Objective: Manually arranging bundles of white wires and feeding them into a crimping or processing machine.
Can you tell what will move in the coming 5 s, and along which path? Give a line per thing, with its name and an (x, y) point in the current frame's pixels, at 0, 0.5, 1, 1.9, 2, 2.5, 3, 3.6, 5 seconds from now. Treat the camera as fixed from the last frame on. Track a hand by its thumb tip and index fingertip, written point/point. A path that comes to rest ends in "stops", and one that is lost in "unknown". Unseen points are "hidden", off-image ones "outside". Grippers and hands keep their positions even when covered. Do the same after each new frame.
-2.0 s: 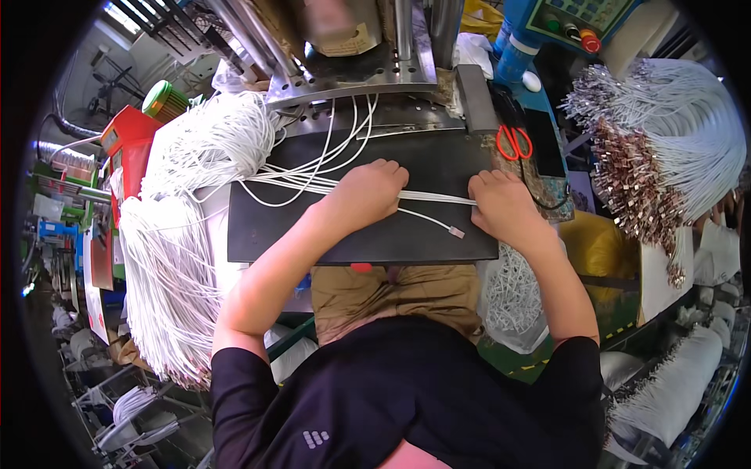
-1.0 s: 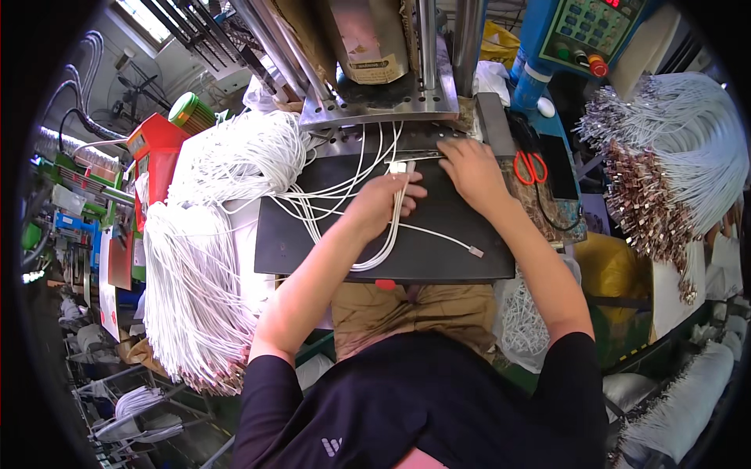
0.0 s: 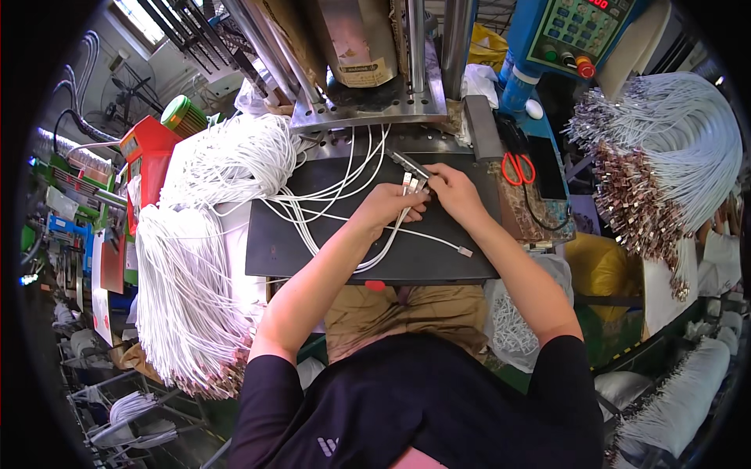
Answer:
four white cables with connectors: (394, 225) (395, 231) (398, 229) (397, 230) (398, 231) (400, 232) (406, 239) (407, 240) (374, 135)
four white cables with connectors: (365, 164) (365, 164) (365, 164) (365, 164) (365, 164) (365, 164) (365, 164) (355, 143) hidden
metal connector jig bar: (414, 166) (415, 175) (422, 168) (425, 176) (425, 178) (425, 176) (423, 188) (417, 192) (417, 192)
left hand: (424, 194)/(425, 202) (416, 193)/(417, 201) (414, 192)/(415, 200) (401, 188)/(404, 202) (403, 189)/(405, 204) (406, 194)/(409, 207) (403, 194)/(393, 200) (379, 139)/(388, 147) (397, 135)/(388, 144)
right hand: (436, 175)/(429, 168) (434, 191)/(430, 180) (434, 188)/(434, 177) (439, 195)/(442, 182) (439, 199)/(440, 184) (437, 200)/(438, 187) (442, 180)/(445, 169) (410, 73)/(413, 62) (410, 72)/(411, 69)

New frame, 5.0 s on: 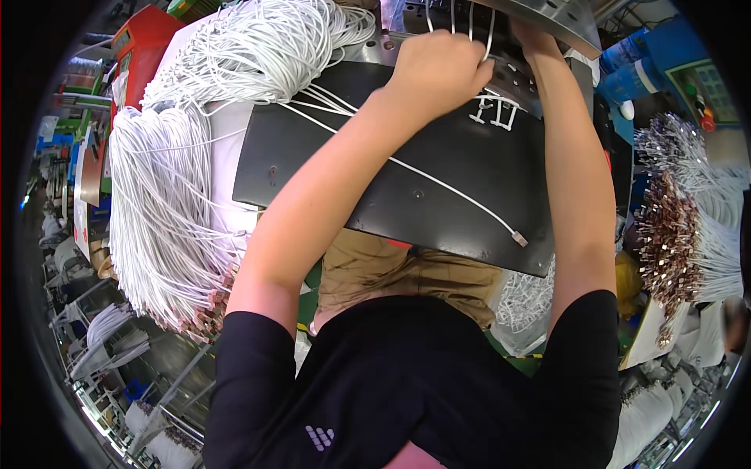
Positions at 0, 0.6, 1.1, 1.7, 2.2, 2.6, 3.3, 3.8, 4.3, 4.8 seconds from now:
four white cables with connectors: (452, 53) (449, 87) (444, 79) (455, 92) stops
single white cable: (452, 189) (452, 189) (452, 189) (452, 189) (452, 189) (452, 189) (452, 189) (452, 189) (487, 140) (505, 135)
large bundle of white cables: hidden hidden hidden hidden hidden hidden hidden hidden (138, 184) (141, 124)
white plastic sprue: (495, 110) (495, 110) (495, 110) (495, 110) (495, 110) (495, 110) (630, 292) (564, 259) hidden hidden
left hand: (482, 64)/(466, 71) (442, 27)/(443, 5) (433, 41)/(435, 16) (309, 217)/(320, 225) (329, 218)/(343, 223) (345, 228)/(361, 238) (305, 14)/outside (326, 49)/(264, 30) (181, 92)/(160, 89) (150, 106)/(149, 126)
right hand: outside (465, 31)/(476, 7) (483, 53)/(488, 38) (493, 263)/(493, 253) (508, 272)/(510, 266) (448, 285)/(435, 282) (649, 295)/(647, 283) (559, 234)/(572, 217) (538, 172)/(544, 173) (558, 171)/(563, 175)

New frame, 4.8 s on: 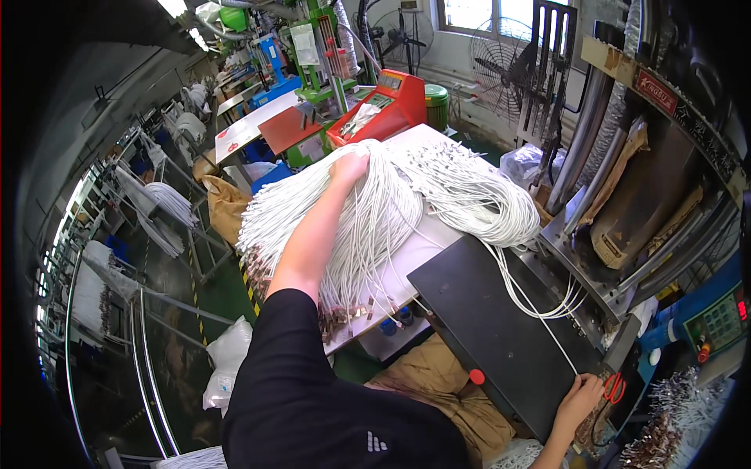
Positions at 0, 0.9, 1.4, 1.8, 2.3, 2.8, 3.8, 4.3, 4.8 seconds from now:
single white cable: (560, 346) hidden hidden (557, 349) (557, 349) (557, 349) (557, 328) (561, 333) hidden
large bundle of white cables: (352, 158) (219, 126) outside hidden (532, 127) (464, 247) (459, 301) (472, 301) (472, 299)
left hand: (367, 155)/(350, 163) (209, 154)/(256, 123) (370, 35)/(471, 98) unknown
right hand: (582, 377)/(584, 382) (531, 347)/(532, 324) outside/(444, 318) outside/(536, 443) (497, 429)/(480, 375) (509, 398)/(500, 372) (550, 351)/(552, 347) (547, 362)/(550, 367) (572, 340)/(577, 333)

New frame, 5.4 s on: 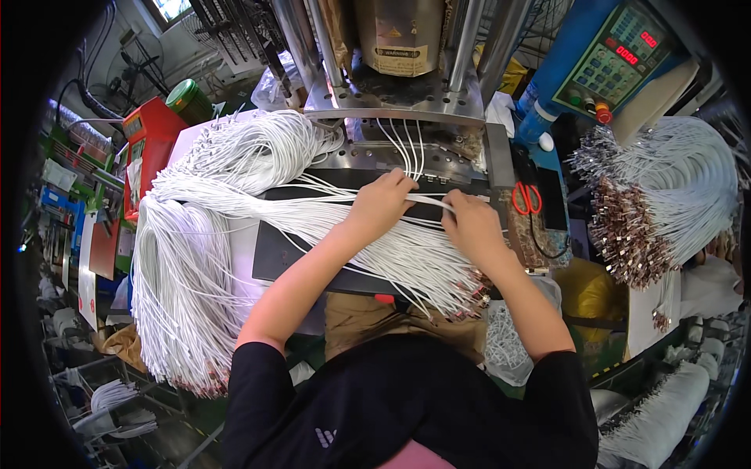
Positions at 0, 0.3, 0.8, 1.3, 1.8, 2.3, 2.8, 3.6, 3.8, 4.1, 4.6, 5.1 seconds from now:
four white cables with connectors: (411, 158) (411, 158) (411, 158) (411, 158) (411, 158) (411, 158) (411, 158) (411, 158) (411, 158) (411, 158) (395, 158) (396, 169)
four white cables with connectors: (422, 198) (432, 198) (400, 249) (406, 214) (412, 225) (413, 228) (412, 228) (415, 232) stops
metal connector jig bar: (444, 179) (444, 179) (444, 179) (428, 177) (444, 176) (443, 177) (445, 178) (446, 190) (448, 191) (451, 190) (444, 194) (444, 194)
left hand: (412, 201)/(408, 193) (422, 190)/(421, 182) (421, 250)/(427, 258) (424, 178)/(431, 185) (441, 208)/(435, 212) (441, 206)/(436, 213) (432, 200)/(431, 209) (430, 206)/(423, 214) (432, 199)/(426, 208) (421, 192)/(417, 204) (420, 151)/(402, 151) (414, 163)/(411, 163)
right hand: (446, 214)/(449, 200) (468, 210)/(465, 194) (459, 189)/(453, 177) (452, 192)/(448, 172) (459, 182)/(448, 183) (459, 183)/(448, 183) (453, 192)/(450, 189) (446, 203)/(454, 192) (446, 206)/(453, 197) (449, 204)/(454, 196) (451, 156)/(451, 145) (431, 86)/(443, 68)

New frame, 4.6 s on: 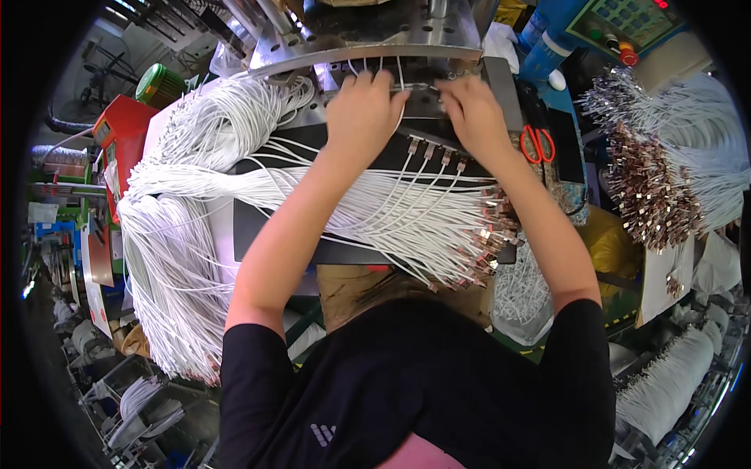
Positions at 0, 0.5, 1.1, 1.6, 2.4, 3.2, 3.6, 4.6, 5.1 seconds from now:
four white cables with connectors: (415, 190) (415, 190) (417, 191) (386, 140) (377, 124) stops
metal connector jig bar: (439, 142) (439, 142) (440, 141) (386, 65) hidden hidden hidden hidden hidden
white plastic sprue: hidden (395, 75) (306, 119) (306, 119) (306, 119) (306, 119) (306, 119) (306, 119) (429, 201)
left hand: (406, 94)/(385, 96) (399, 109)/(396, 110) (420, 215)/(422, 195) (412, 167)/(395, 172) (369, 75)/(362, 49) (341, 304)/(356, 314) (306, 267)/(314, 266) (341, 191)/(335, 177) (424, 230)/(434, 204)
right hand: (445, 98)/(444, 85) (413, 19)/outside (472, 136)/(470, 118) (432, 70)/(434, 59) (381, 72)/(383, 49) (572, 233)/(562, 242) (486, 290)/(484, 283) (564, 233)/(550, 246) (463, 199)/(460, 173)

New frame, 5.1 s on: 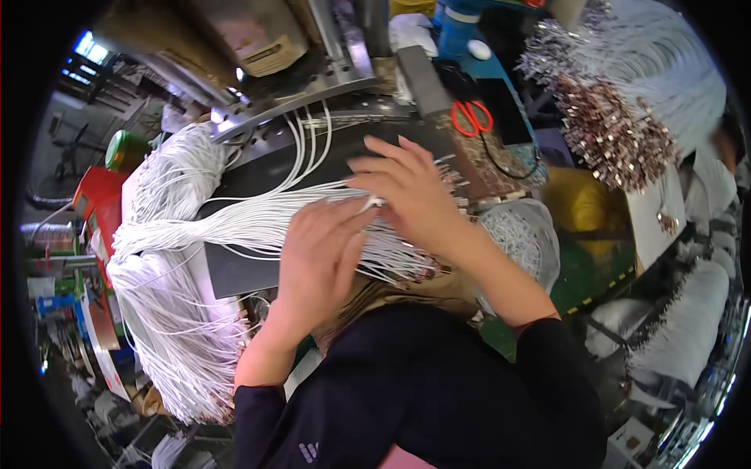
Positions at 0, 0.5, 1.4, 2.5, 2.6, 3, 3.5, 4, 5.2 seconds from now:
four white cables with connectors: hidden hidden (317, 155) (333, 173) (344, 162) (362, 197) (344, 186) (348, 202) (341, 196)
metal connector jig bar: (346, 120) (346, 120) (346, 120) (346, 120) (346, 120) (346, 120) (353, 116) (357, 134) (366, 133)
white plastic sprue: (372, 204) (500, 254) hidden hidden hidden hidden hidden hidden hidden
left hand: (355, 231)/(359, 204) (284, 201)/(285, 186) (269, 168)/(264, 168) (318, 173)/(311, 176) (323, 184)/(318, 188) (375, 191)/(389, 198) (348, 141)/(360, 148) (371, 168)/(366, 169) (359, 152)/(365, 165)
right hand: (393, 192)/(381, 167) (502, 251)/(509, 248) (385, 156)/(368, 141) (363, 161)/(349, 144) (387, 153)/(375, 139) (376, 127)/(369, 128) (380, 127)/(375, 109) (378, 135)/(365, 135) (381, 145)/(376, 135)

